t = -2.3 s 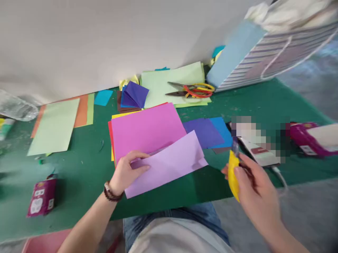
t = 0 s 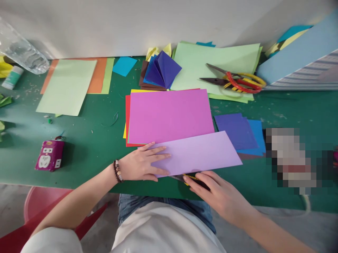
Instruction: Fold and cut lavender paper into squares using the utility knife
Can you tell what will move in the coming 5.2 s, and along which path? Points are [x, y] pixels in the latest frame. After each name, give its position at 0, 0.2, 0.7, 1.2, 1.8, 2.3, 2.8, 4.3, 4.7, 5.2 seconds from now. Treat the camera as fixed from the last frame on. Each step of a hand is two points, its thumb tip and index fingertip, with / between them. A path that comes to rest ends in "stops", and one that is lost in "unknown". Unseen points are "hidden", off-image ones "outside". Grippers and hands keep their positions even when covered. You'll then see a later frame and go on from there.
yellow and black utility knife: [190, 180] [190, 180] [191, 181] [202, 186] [204, 178] [203, 180] [202, 180] [201, 186] stops
lavender paper strip: [193, 154] [193, 154] [192, 154] [205, 158] [207, 154] [206, 155] stops
left hand: [159, 180]/[169, 174] [159, 181]/[169, 174] [159, 181]/[169, 174] [166, 177]/[177, 178] [168, 171]/[176, 172] [166, 173]/[176, 173] [166, 175]/[177, 168] stops
right hand: [195, 186]/[183, 177] [197, 187]/[183, 178] [202, 188]/[186, 180] [210, 192]/[197, 183] [210, 185]/[199, 175] [209, 187]/[200, 177] [208, 188]/[199, 177] [211, 194]/[197, 177] stops

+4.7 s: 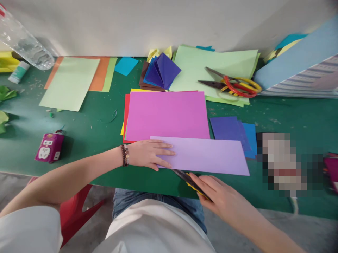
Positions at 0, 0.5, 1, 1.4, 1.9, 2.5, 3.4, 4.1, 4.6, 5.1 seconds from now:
yellow and black utility knife: [192, 183] [192, 183] [189, 183] [189, 183] [188, 182] [183, 180] [182, 181] [183, 181] [179, 180] [180, 181]
left hand: [160, 173]/[170, 168] [160, 173]/[170, 167] [160, 173]/[170, 167] [160, 172]/[171, 167] [159, 172]/[171, 167] [159, 172]/[172, 165] [160, 172]/[172, 164] [154, 166]/[160, 164] stops
right hand: [202, 190]/[187, 174] [202, 191]/[188, 175] [200, 190]/[187, 175] [201, 190]/[188, 176] [199, 193]/[187, 179] [190, 191]/[182, 174] [201, 194]/[180, 181] [198, 194]/[181, 182] [194, 191]/[175, 178] [199, 196]/[179, 185]

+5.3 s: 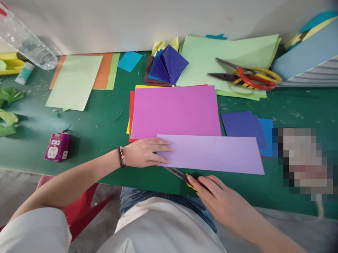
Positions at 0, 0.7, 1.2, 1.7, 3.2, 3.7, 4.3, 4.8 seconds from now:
yellow and black utility knife: [189, 181] [185, 178] [181, 179] [176, 190] [215, 120] [225, 121] stops
lavender paper strip: [208, 153] [209, 153] [209, 154] [209, 154] [187, 149] [186, 170] [183, 145] [165, 140]
lavender paper strip: hidden hidden hidden hidden [192, 161] [192, 161] [190, 127] [188, 132]
left hand: [162, 164]/[169, 163] [161, 163]/[169, 163] [161, 163]/[169, 163] [161, 162]/[169, 163] [141, 142]/[136, 120] [105, 162]/[125, 150] [155, 139]/[169, 130] [85, 119]/[119, 116]
right hand: [206, 194]/[187, 182] [202, 191]/[183, 178] [196, 191]/[180, 177] [198, 199]/[175, 186] [216, 146]/[229, 121] [240, 171]/[232, 169] [237, 139]/[227, 135] [220, 143]/[209, 133]

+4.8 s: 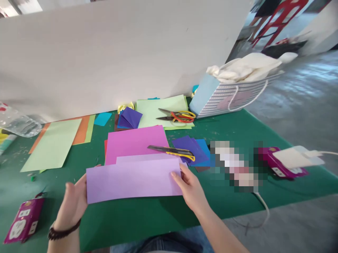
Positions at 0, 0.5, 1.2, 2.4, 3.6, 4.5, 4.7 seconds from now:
lavender paper strip: [135, 180] [143, 194] [143, 196] [138, 203] [136, 200] [136, 198] [136, 197]
left hand: [67, 179]/[98, 167] [152, 209]/[160, 198] [149, 210]/[159, 202] [166, 236]/[158, 190] [156, 214]/[166, 199] [160, 211]/[167, 197] [160, 210]/[168, 196]
right hand: [172, 172]/[167, 165] [177, 187]/[178, 168] [191, 202]/[182, 189] [175, 199]/[166, 187] [181, 209]/[171, 196] [178, 205]/[168, 194] [178, 205]/[168, 194]

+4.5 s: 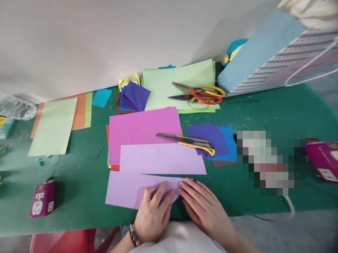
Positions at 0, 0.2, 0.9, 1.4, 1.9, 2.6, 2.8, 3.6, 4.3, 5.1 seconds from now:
right hand: [187, 201]/[177, 190] [187, 201]/[177, 191] [186, 199]/[178, 190] [187, 200]/[178, 190] [186, 199]/[179, 191] [192, 199]/[183, 190] [191, 199]/[182, 190] [193, 196]/[185, 188] [199, 193]/[191, 186] [202, 184]/[197, 182]

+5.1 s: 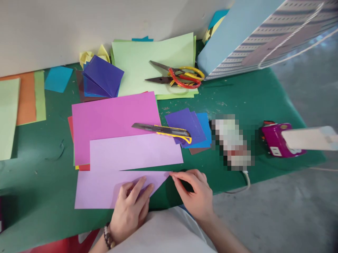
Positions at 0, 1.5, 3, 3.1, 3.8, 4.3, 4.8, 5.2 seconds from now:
left hand: [145, 196]/[153, 187] [145, 199]/[153, 188] [141, 200]/[154, 188] [143, 198]/[153, 187] [144, 200]/[150, 188] [145, 201]/[151, 188] stops
right hand: [177, 176]/[173, 175] [175, 184]/[170, 182] [169, 181]/[166, 177] [170, 180]/[166, 177] [173, 179]/[169, 179] [169, 184]/[164, 184] [161, 194]/[155, 194] [153, 204]/[149, 204]

